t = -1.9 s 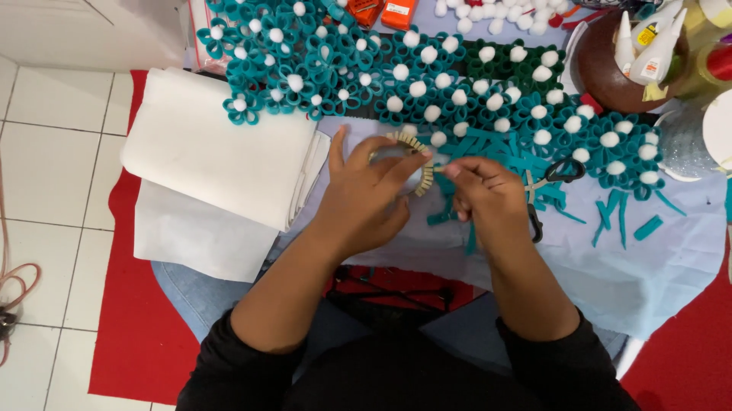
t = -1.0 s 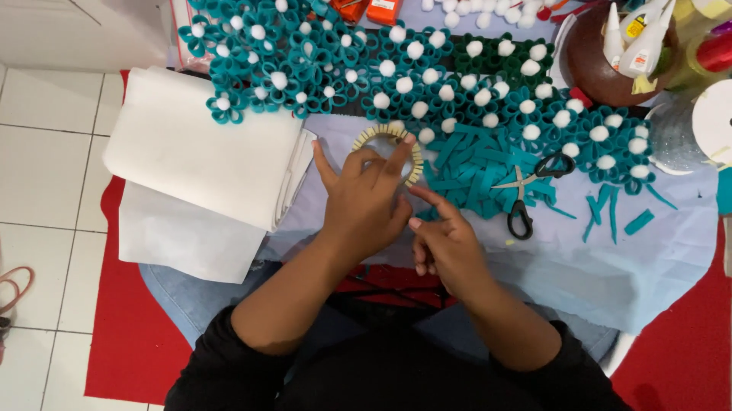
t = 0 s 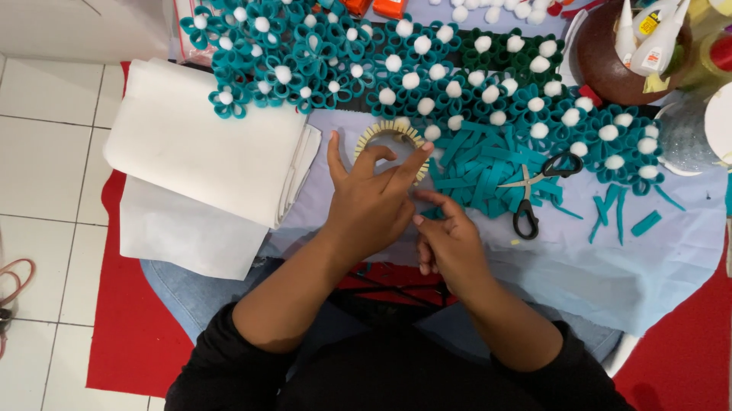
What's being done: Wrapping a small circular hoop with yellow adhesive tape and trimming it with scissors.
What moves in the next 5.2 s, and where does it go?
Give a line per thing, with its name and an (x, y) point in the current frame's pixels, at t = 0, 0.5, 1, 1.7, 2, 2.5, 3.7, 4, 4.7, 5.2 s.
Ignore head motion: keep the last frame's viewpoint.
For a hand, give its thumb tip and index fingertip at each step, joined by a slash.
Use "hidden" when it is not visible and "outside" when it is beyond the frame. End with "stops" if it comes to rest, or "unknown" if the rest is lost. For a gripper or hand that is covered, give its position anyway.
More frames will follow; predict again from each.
yellow tape roll with fringed rim: (391, 155) (392, 155) (435, 157) (466, 170) (456, 158) (419, 167) (488, 126) (461, 151) (431, 156) (424, 160)
left hand: (401, 184)/(431, 143) (397, 174)/(429, 138) (406, 197)/(374, 109) (423, 192)/(377, 110) (441, 234)/(445, 180) (407, 182)/(417, 196) (390, 170)/(392, 159) (413, 184)/(437, 172) (392, 175)/(403, 169) (386, 170)/(393, 167)
right hand: (419, 219)/(417, 195) (439, 213)/(435, 208) (551, 141)/(560, 129) (508, 150)/(511, 161) (492, 150)/(491, 159) (424, 195)/(431, 191) (465, 165)/(464, 161) (438, 198)/(435, 178) (452, 184)/(483, 165) (440, 194)/(468, 175)

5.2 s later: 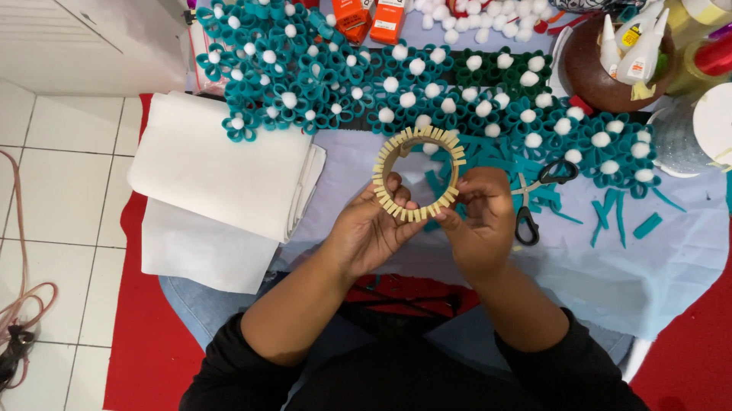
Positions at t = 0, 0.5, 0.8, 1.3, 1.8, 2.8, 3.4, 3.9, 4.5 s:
right hand: (433, 205)/(459, 186) (456, 185)/(462, 180) (463, 173)/(459, 168) (466, 173)/(457, 173) (457, 183)/(454, 187) (452, 185)/(455, 175) (465, 186)/(461, 184) (458, 190)/(455, 193) (451, 182)/(457, 164)

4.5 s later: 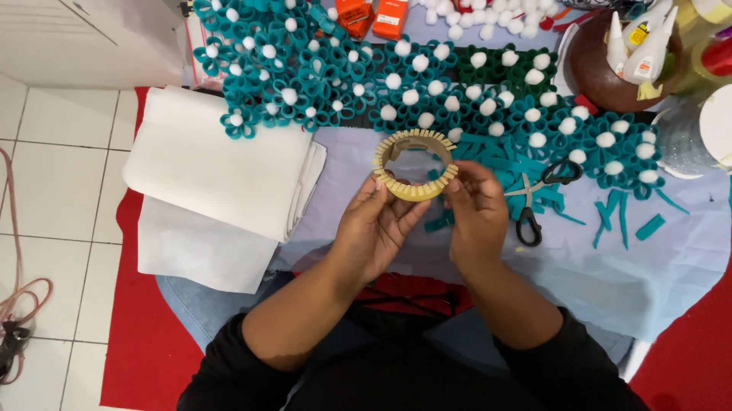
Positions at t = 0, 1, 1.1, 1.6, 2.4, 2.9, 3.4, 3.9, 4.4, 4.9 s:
yellow tape roll with fringed rim: (415, 164) (411, 171) (410, 170) (408, 167) (398, 157) (390, 152) (378, 139) (359, 132) (362, 129) (376, 138)
black-handled scissors: (535, 193) (535, 193) (535, 193) (535, 193) (535, 193) (535, 193) (535, 193) (535, 193) (535, 193) (548, 201)
left hand: (379, 179)/(393, 177) (417, 206)/(417, 194) (415, 205)/(417, 195) (413, 196)/(414, 190) (405, 184)/(404, 177) (399, 181)/(397, 172) (386, 163)/(387, 158) (368, 156)/(368, 145) (370, 153)/(369, 143) (377, 165)/(385, 150)
right hand: (451, 180)/(458, 162) (460, 179)/(452, 187) (457, 182)/(451, 186) (448, 192)/(448, 194) (420, 210)/(418, 213) (411, 220)/(408, 222) (401, 222)/(400, 210) (385, 239)/(396, 195) (509, 222)/(526, 174) (543, 226)/(554, 181)

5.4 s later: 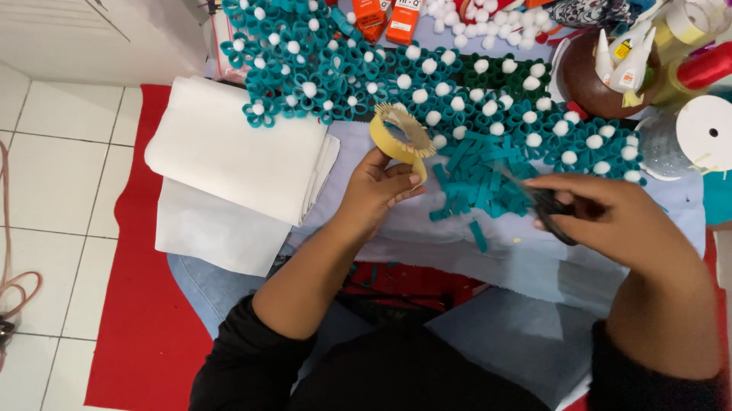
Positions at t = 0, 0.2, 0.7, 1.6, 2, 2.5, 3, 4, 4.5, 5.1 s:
yellow tape roll with fringed rim: (401, 132) (403, 137) (405, 139) (415, 142) (423, 140) (422, 140) (419, 139) (392, 151) (405, 134) (422, 148)
black-handled scissors: (540, 203) (518, 191) (531, 155) (472, 187) (472, 183) (472, 182) (473, 181) (450, 181) (474, 173) (474, 173)
short piece of yellow tape: hidden hidden hidden hidden hidden hidden hidden (398, 196) (393, 211) (415, 214)
left hand: (413, 181)/(412, 150) (414, 183)/(413, 152) (417, 189)/(415, 153) (424, 204)/(426, 158) (424, 200)/(424, 158) (425, 203)/(425, 158) (423, 201)/(424, 158) (391, 158)/(396, 147) (402, 175)/(411, 170) (431, 188)/(431, 184)
right hand: (549, 230)/(533, 185) (523, 219)/(517, 192) (546, 181)/(555, 139) (486, 189)/(474, 191) (479, 189)/(469, 191) (479, 193)/(470, 191) (483, 193)/(471, 195) (470, 175)/(459, 172) (414, 202)/(418, 176) (438, 182)/(426, 161)

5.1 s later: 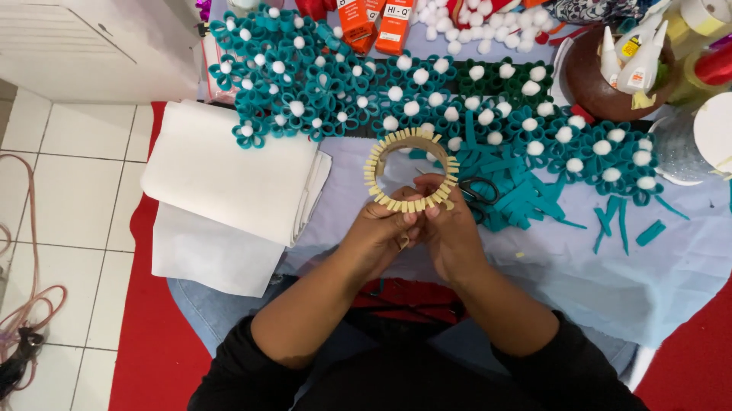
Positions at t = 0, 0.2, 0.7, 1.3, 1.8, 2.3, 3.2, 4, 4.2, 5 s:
yellow tape roll with fringed rim: (412, 170) (409, 170) (411, 173) (407, 166) (410, 169) (417, 178) (421, 180) (414, 177) (416, 175) (401, 159)
short piece of yellow tape: (404, 241) (404, 240) (406, 244) (401, 238) hidden hidden hidden hidden hidden (397, 220)
left hand: (421, 213)/(420, 209) (420, 215)/(424, 202) (421, 216)/(424, 200) (405, 207)/(412, 194) (413, 212)/(418, 201) (423, 218)/(425, 205) (423, 221)/(426, 208) (418, 216)/(422, 204) (417, 215)/(423, 203) (405, 198)/(410, 195)
right hand: (428, 206)/(420, 181) (434, 200)/(420, 181) (447, 198)/(419, 184) (443, 186)/(421, 182) (452, 194)/(452, 178) (463, 185)/(457, 182) (459, 185)/(460, 193) (451, 187)/(448, 185) (451, 186)/(449, 189) (463, 171)/(450, 184)

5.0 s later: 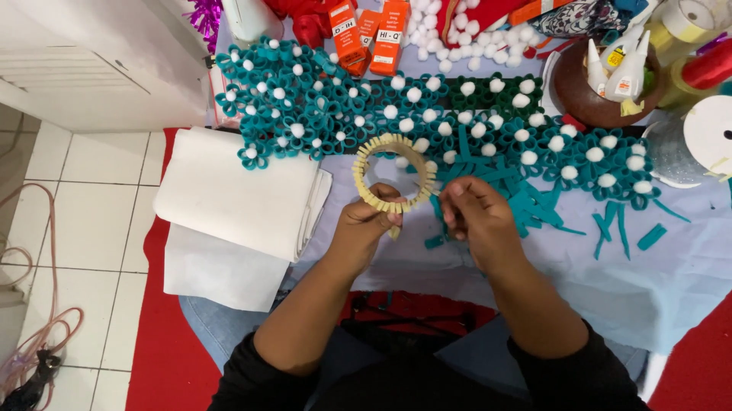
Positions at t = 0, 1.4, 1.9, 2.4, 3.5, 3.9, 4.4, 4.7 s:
yellow tape roll with fringed rim: (395, 174) (380, 200) stops
black-handled scissors: (423, 192) (423, 192) (423, 192) (423, 192) (423, 192) (423, 192) (441, 202) (437, 217)
short piece of yellow tape: (395, 232) (349, 196) (409, 221) (415, 224) (416, 219) (413, 210) (389, 189) (387, 188)
left hand: (402, 211)/(407, 208) (335, 176)/(334, 161) (395, 213)/(397, 187) (399, 213)/(409, 189) (410, 213)/(421, 206) (403, 210)/(412, 196) (384, 196)/(387, 176) (386, 199)/(385, 177)
right hand: (457, 184)/(446, 196) (422, 212)/(412, 186) (419, 219)/(420, 203) (422, 216)/(421, 216) (424, 209)/(424, 206) (465, 188)/(463, 174) (463, 211)/(459, 193) (458, 229)/(444, 194)

